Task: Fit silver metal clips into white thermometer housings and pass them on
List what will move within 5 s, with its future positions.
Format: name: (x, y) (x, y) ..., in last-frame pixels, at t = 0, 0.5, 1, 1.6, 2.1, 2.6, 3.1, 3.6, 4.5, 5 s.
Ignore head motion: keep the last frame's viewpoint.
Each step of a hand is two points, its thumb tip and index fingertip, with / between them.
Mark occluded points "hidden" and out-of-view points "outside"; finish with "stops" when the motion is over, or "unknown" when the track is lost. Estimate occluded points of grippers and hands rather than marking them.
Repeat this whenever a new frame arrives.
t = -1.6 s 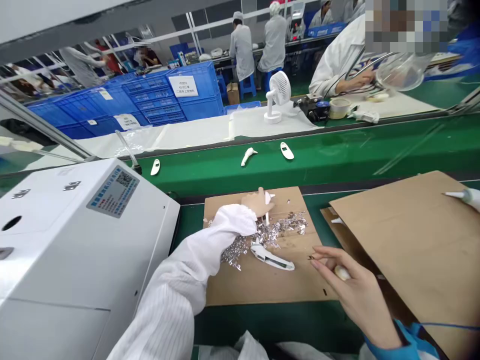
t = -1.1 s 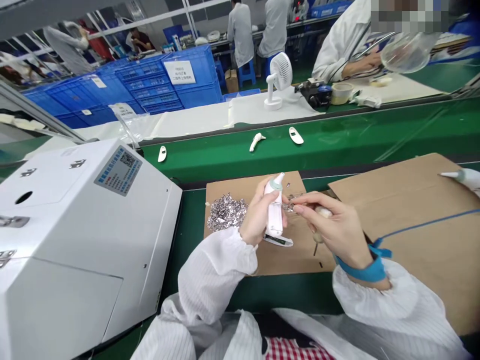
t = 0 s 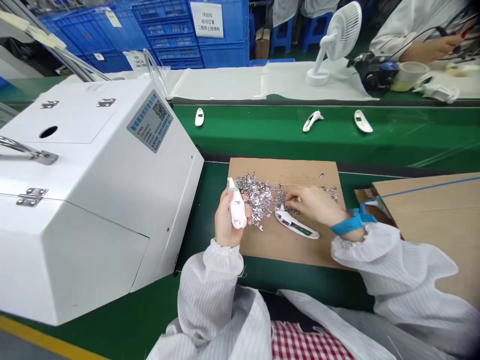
white thermometer housing: (236, 205) (242, 216) (256, 210) (274, 212) (278, 215) (275, 244) (278, 247) (277, 245) (276, 246) (443, 188)
wooden-handled screwdriver: hidden hidden (290, 185) (301, 204) (301, 208) (332, 230) (290, 234) (291, 231) (309, 232) hidden
left hand: (236, 189)/(238, 186) (242, 198)/(242, 193) (261, 198)/(255, 191) (267, 187)/(270, 182) (269, 193)/(274, 186) (268, 224)/(272, 225) (270, 227)/(273, 226) (272, 225)/(274, 226) (268, 224)/(268, 222) (308, 213)/(294, 197)
right hand: (290, 198)/(288, 202) (272, 191)/(272, 191) (276, 187)/(273, 188) (279, 204)/(275, 199) (279, 209)/(274, 202) (387, 186)/(394, 221) (319, 192)/(324, 229) (314, 189)/(321, 227) (342, 187)/(344, 224) (425, 204)/(432, 215)

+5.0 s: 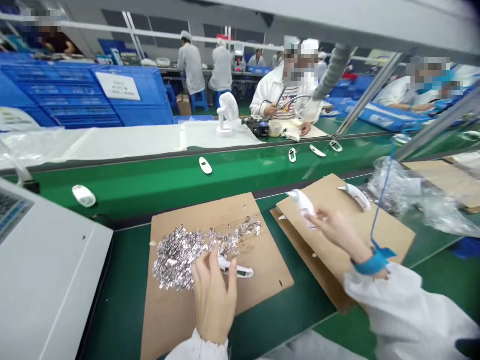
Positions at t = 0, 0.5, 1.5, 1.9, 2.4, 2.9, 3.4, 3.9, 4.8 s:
white thermometer housing: (303, 205) (353, 195) (338, 211) stops
white thermometer housing: (235, 269) (229, 268) (205, 298) (210, 277) (213, 278) (211, 282) (201, 283) (167, 300) (198, 292)
wooden-handled screwdriver: hidden hidden hidden (237, 241) hidden hidden hidden hidden (231, 263)
left hand: (232, 260)/(221, 245) (229, 265)/(223, 247) (211, 274)/(201, 255) (205, 248)/(208, 239) (206, 248)/(211, 238) (206, 248)/(210, 241) (197, 254)/(207, 253) (166, 273)/(175, 268) (197, 257)/(207, 251)
right hand: (305, 216)/(312, 221) (325, 205)/(332, 202) (231, 228)/(232, 231) (218, 245)/(219, 249) (216, 265)/(217, 265) (213, 271)/(213, 270) (219, 258)/(209, 260) (219, 258)/(219, 259) (212, 271)/(210, 276)

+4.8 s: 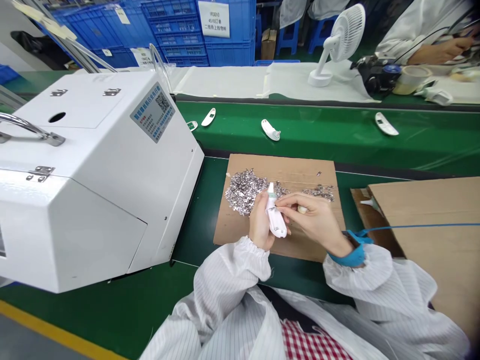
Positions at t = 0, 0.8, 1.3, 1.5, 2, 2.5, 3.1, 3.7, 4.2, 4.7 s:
white thermometer housing: (275, 213) (281, 227) (281, 225) (280, 224) (282, 225) (285, 225) outside outside outside hidden
white thermometer housing: (270, 130) (270, 130) (270, 130) (270, 130) (270, 130) (270, 130) (270, 130) (368, 118) (339, 122) (287, 132)
wooden-handled screwdriver: (301, 209) (329, 213) (306, 210) (305, 209) (300, 211) (320, 216) hidden hidden hidden hidden
left hand: (267, 193)/(274, 192) (277, 205)/(279, 211) (278, 209)/(279, 213) (278, 208)/(280, 213) (280, 206)/(279, 213) (276, 203)/(276, 208) (308, 199)/(305, 200) (288, 211)/(287, 214) (283, 199)/(284, 205) (265, 160)/(252, 154)
right hand: (280, 207)/(278, 210) (405, 154)/(380, 203) (350, 162)/(342, 203) (347, 162)/(340, 202) (339, 165)/(334, 206) (371, 167)/(353, 209) outside (354, 133)/(362, 131) (338, 138)/(343, 131) (284, 142)/(291, 142)

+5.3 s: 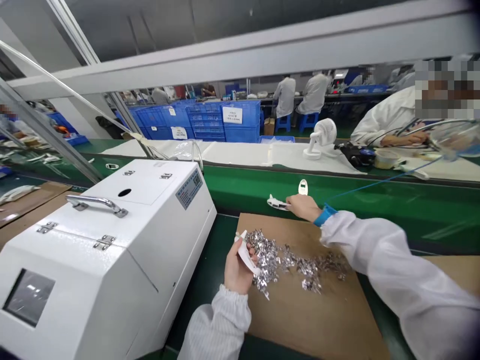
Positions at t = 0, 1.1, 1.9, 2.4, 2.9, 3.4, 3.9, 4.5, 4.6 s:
white thermometer housing: (247, 255) (262, 285) (287, 291) (291, 294) (291, 294) (283, 291) (269, 291) (268, 286) (266, 287)
white thermometer housing: (278, 203) (293, 244) stops
left hand: (242, 238)/(245, 240) (257, 266)/(264, 267) (281, 261)/(282, 253) (284, 262)/(286, 255) (284, 264)/(287, 258) (273, 263)/(286, 265) (261, 268)/(270, 272) (259, 266)/(268, 267) (258, 267)/(266, 267)
right hand: (285, 210)/(290, 208) (279, 244)/(278, 245) (296, 280)/(290, 275) (291, 286)/(284, 290) (293, 288)/(286, 290) (289, 277)/(284, 279) (274, 241)/(277, 241) stops

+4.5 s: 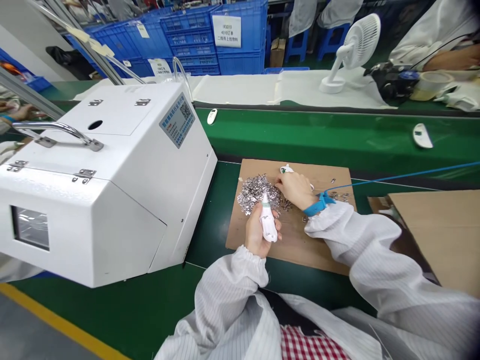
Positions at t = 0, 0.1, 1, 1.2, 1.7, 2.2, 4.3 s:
white thermometer housing: (268, 219) (266, 220) (280, 219) (281, 219) (283, 224) (297, 241) (291, 235)
wooden-handled screwdriver: hidden hidden hidden hidden hidden (328, 227) (363, 237)
left hand: (260, 204)/(268, 204) (258, 205)/(267, 204) (271, 197)/(273, 194) (273, 198)/(274, 195) (277, 205)/(281, 205) (293, 220)/(294, 227) (284, 212)/(284, 210)
right hand: (278, 183)/(278, 185) (279, 182)/(278, 185) (292, 219)/(282, 219) (293, 220)/(283, 221) (300, 215)/(294, 220) (364, 178)/(359, 215) (357, 191)/(358, 215)

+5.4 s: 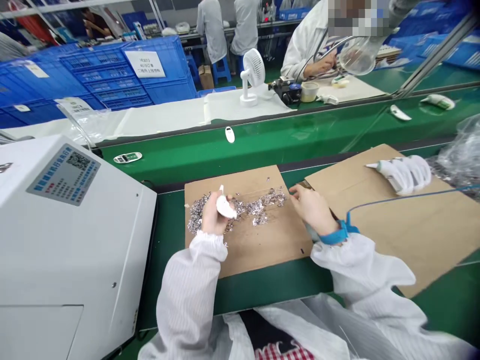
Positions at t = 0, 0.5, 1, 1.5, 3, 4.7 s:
white thermometer housing: (225, 205) (237, 231) (238, 233) (239, 236) (227, 240) (250, 244)
wooden-handled screwdriver: hidden hidden (263, 229) hidden hidden (223, 244)
left hand: (221, 191)/(222, 193) (229, 211)/(236, 214) (232, 209)/(242, 207) (233, 211)/(242, 208) (212, 216)/(225, 212) (241, 225)/(244, 231)
right hand: (291, 196)/(289, 195) (277, 187)/(278, 189) (246, 228)/(243, 230) (245, 237)/(238, 238) (223, 233)/(225, 235) (226, 218)/(244, 246)

